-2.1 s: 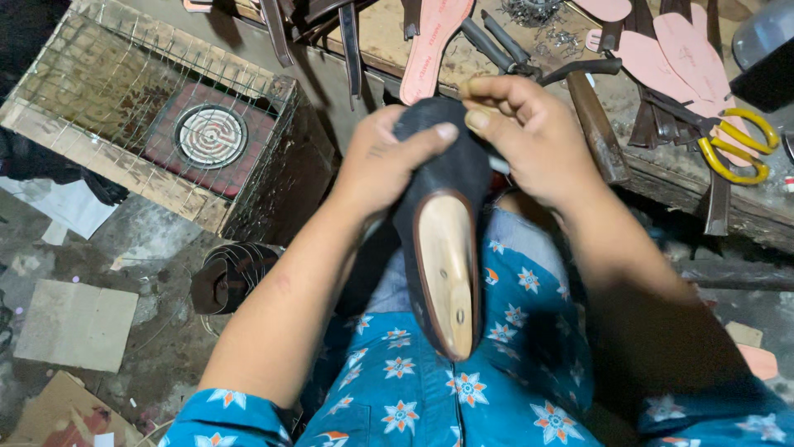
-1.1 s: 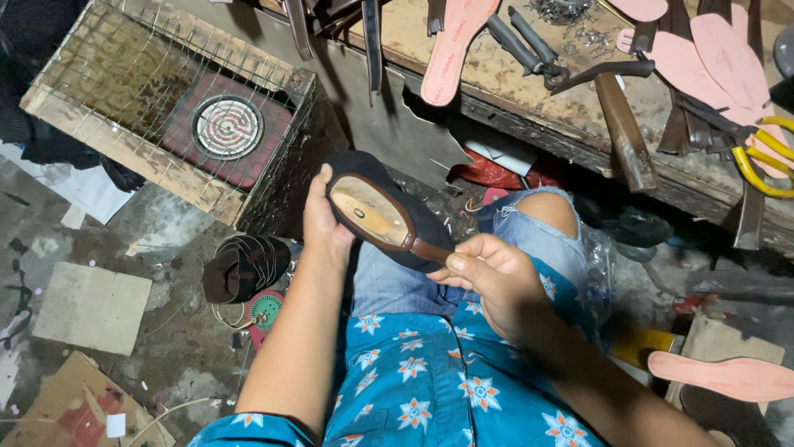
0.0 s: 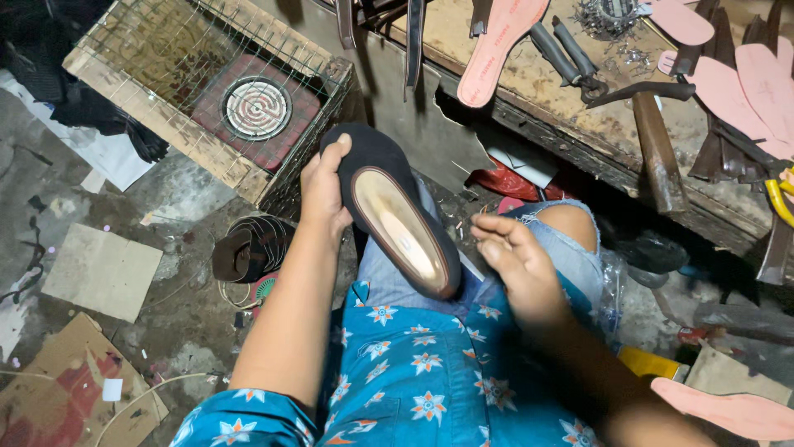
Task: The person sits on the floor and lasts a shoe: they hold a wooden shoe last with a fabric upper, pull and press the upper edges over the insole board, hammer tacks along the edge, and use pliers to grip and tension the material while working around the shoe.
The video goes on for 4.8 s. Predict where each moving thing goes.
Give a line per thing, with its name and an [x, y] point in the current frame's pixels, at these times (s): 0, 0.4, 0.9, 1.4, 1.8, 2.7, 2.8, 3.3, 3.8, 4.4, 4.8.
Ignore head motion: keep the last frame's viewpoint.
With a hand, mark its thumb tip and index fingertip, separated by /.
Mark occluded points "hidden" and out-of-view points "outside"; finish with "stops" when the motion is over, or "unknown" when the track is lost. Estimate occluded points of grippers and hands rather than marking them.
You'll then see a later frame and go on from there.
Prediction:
wooden shoe last with black upper: [390, 211] [429, 237] [438, 243] [443, 245] [449, 246] [450, 244] [450, 246] [433, 206] [407, 206] [438, 230] [433, 228]
left hand: [347, 141]/[359, 138] [436, 169]/[423, 162] [421, 184]/[418, 176] [422, 177]/[414, 162] [453, 188]/[449, 167] [469, 191]/[463, 176] [471, 194]/[465, 176] [450, 239]/[419, 189] [414, 222]/[407, 176] [449, 258]/[450, 207] [437, 247]/[445, 206]
right hand: [484, 250]/[479, 222] [446, 187]/[441, 159] [460, 188]/[470, 174] [475, 180]/[483, 163] [480, 180]/[470, 156] [480, 202]/[477, 155] [471, 216]/[477, 168] [426, 205]/[454, 177] [444, 227]/[433, 199] [458, 203]/[453, 199] [473, 196]/[463, 176]

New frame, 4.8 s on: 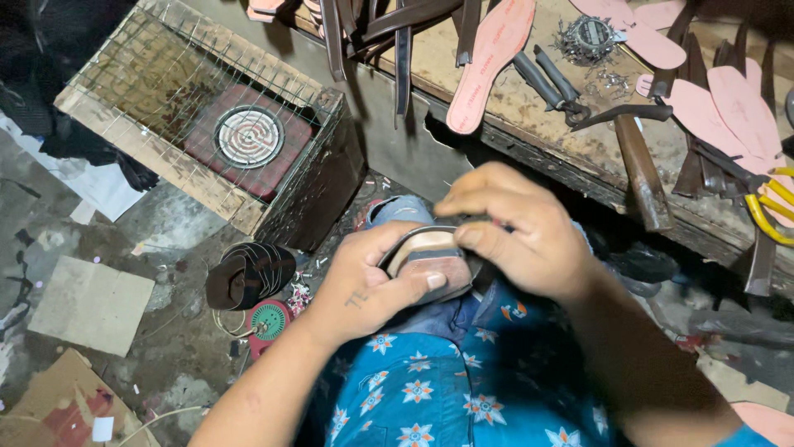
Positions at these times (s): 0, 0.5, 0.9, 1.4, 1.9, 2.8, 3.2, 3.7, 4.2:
wooden shoe last with black upper: [431, 261] [385, 223] [393, 217] [387, 212] [405, 217] [462, 266] [467, 271] [456, 226] [427, 191]
grey-handled pincer pliers: [553, 86] [552, 83] [590, 52] [586, 252] [481, 215] [563, 318] [563, 325] [517, 239] [455, 190]
left hand: [436, 280]/[441, 238] [389, 222]/[385, 185] [395, 211]/[394, 178] [384, 202]/[380, 168] [406, 221]/[407, 183] [497, 306]/[522, 257] [510, 323]/[539, 277] [472, 230]/[477, 190] [428, 197]/[425, 137]
right hand: [468, 228]/[458, 209] [560, 118]/[590, 102] [597, 94]/[621, 94] [551, 268]/[552, 247] [450, 234]/[455, 219] [560, 371]/[547, 308] [571, 375]/[560, 321] [511, 269]/[517, 226] [447, 211]/[470, 183]

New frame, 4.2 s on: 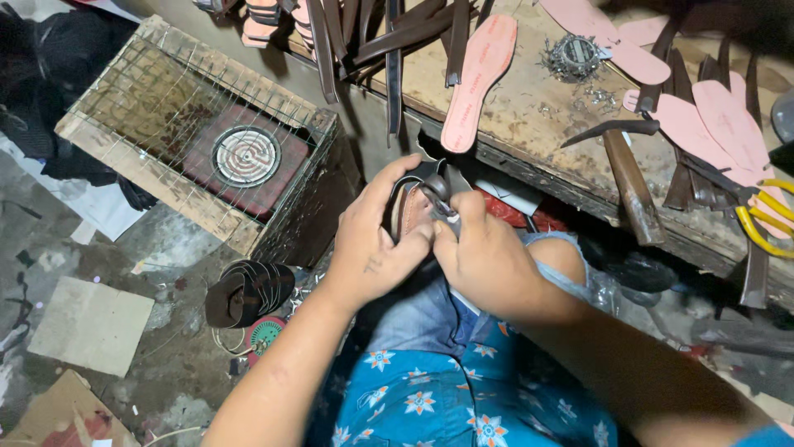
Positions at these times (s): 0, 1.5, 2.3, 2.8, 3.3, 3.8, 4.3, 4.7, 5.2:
wooden shoe last with black upper: [416, 214] [367, 228] [416, 253] [405, 217] [394, 239] [377, 254] [377, 235] [381, 233] [410, 228]
grey-handled pincer pliers: [444, 211] [396, 259] [491, 289] [430, 239] [411, 245] [390, 280] [478, 202] [526, 111] [530, 121]
left hand: [417, 219]/[412, 161] [319, 200]/[330, 180] [448, 270]/[457, 232] [389, 215]/[397, 190] [377, 226]/[383, 196] [363, 242]/[367, 232] [353, 214]/[345, 191] [361, 215]/[358, 192] [415, 230]/[404, 192]
right hand: [438, 231]/[459, 203] [398, 290]/[391, 251] [497, 334]/[491, 291] [421, 250]/[438, 226] [430, 285]/[435, 245] [406, 313]/[404, 262] [474, 230]/[484, 192] [519, 138]/[540, 106] [620, 179]/[650, 176]

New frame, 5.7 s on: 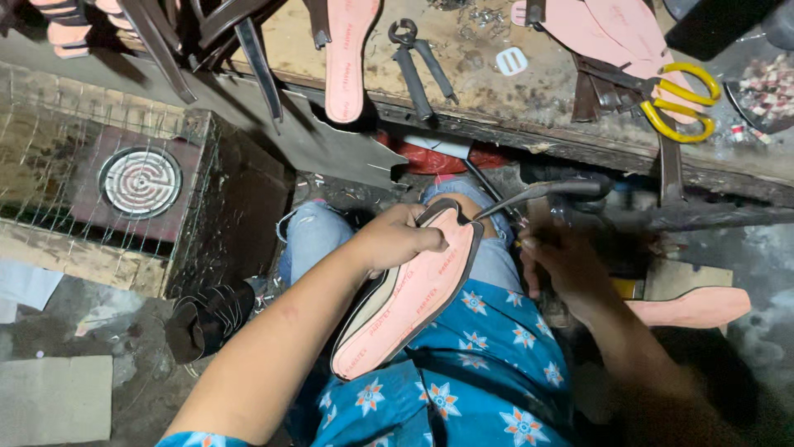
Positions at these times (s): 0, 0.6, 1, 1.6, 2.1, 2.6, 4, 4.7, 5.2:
wooden shoe last with black upper: [407, 292] [412, 290] [410, 288] [412, 288] [294, 250] [249, 251] [293, 288] [289, 258] [335, 270]
grey-handled pincer pliers: [418, 65] [418, 65] [418, 65] [418, 65] [418, 65] [416, 58] [398, 292] [312, 242] [375, 300]
wooden-handled cobbler hammer: [541, 223] [522, 246] [547, 234] [542, 205] [565, 78] [577, 100] stops
left hand: [442, 245]/[445, 242] [445, 243]/[449, 237] [443, 245]/[446, 241] [443, 246]/[444, 238] [282, 219]/[269, 186] [248, 253]/[222, 209] [321, 317]/[314, 277] [283, 252]/[271, 231] [304, 305]/[307, 273]
right hand: [525, 236]/[522, 241] [508, 266]/[519, 252] [512, 265]/[526, 248] [525, 233]/[543, 211] [568, 103]/[586, 75] [410, 83]/[444, 44] [418, 320]/[399, 320] [325, 264]/[332, 236] [381, 334]/[369, 309]

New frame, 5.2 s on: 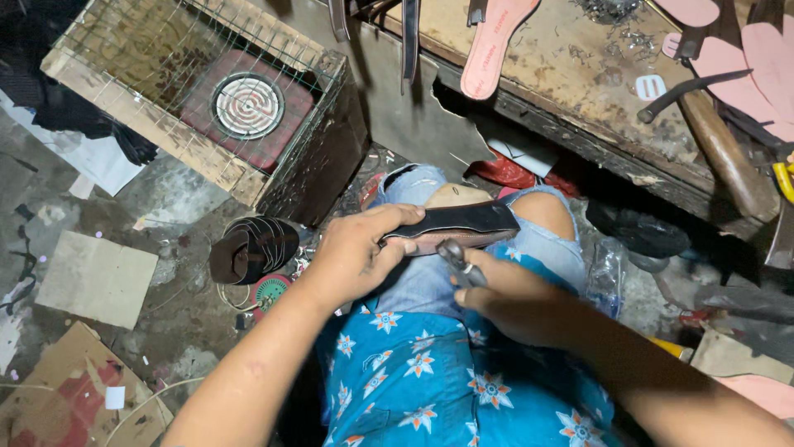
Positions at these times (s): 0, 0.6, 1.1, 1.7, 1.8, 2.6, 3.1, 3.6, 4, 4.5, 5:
wooden shoe last with black upper: [444, 223] [454, 226] [476, 213] [474, 219] [477, 217] [482, 215] [468, 213] [433, 193] [481, 209] [510, 223] [526, 209]
grey-handled pincer pliers: [463, 266] [464, 252] [473, 265] [461, 251] [459, 248] [478, 261] [461, 265] [520, 209] [563, 231] [599, 240] [584, 214]
left hand: [405, 246]/[417, 218] [418, 247]/[420, 221] [432, 245]/[447, 215] [426, 246]/[438, 213] [428, 248]/[438, 212] [444, 239]/[447, 194] [409, 254]/[425, 201] [442, 187]/[434, 137] [508, 224]/[517, 166] [552, 238]/[563, 177] [550, 212]/[557, 175]
right hand: [460, 299]/[448, 275] [457, 270]/[471, 256] [470, 287]/[466, 257] [466, 279]/[473, 261] [467, 278]/[476, 263] [482, 286]/[486, 264] [465, 288]/[468, 273] [492, 233]/[492, 207] [542, 271]/[545, 221] [576, 261]/[592, 250] [561, 221]/[566, 212]

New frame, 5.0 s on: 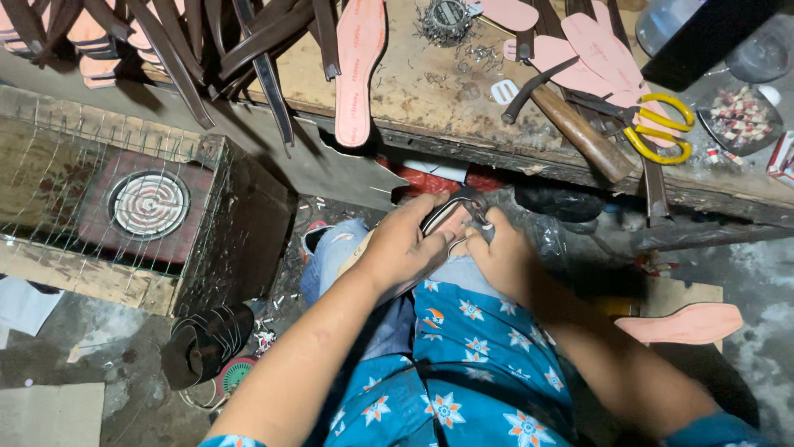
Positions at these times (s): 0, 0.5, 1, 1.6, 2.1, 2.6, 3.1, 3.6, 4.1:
wooden shoe last with black upper: [428, 236] [416, 257] [432, 241] [425, 243] [419, 260] [428, 251] [431, 248] [421, 251] [431, 250]
grey-handled pincer pliers: [481, 225] [497, 263] [476, 230] [483, 247] [491, 254] [465, 237] [472, 243] [473, 247] [471, 258]
left hand: [449, 233]/[445, 197] [459, 253]/[463, 218] [455, 229]/[447, 197] [450, 238]/[447, 205] [456, 262]/[462, 224] [443, 238]/[448, 198] [439, 243]/[443, 204] [449, 248]/[449, 212] [441, 253]/[452, 212]
right hand: [469, 232]/[473, 221] [497, 284]/[489, 275] [466, 238]/[484, 226] [487, 270]/[477, 243] [494, 282]/[497, 251] [460, 250]/[473, 238] [488, 262]/[484, 240] [478, 270]/[484, 242] [481, 282]/[490, 264]

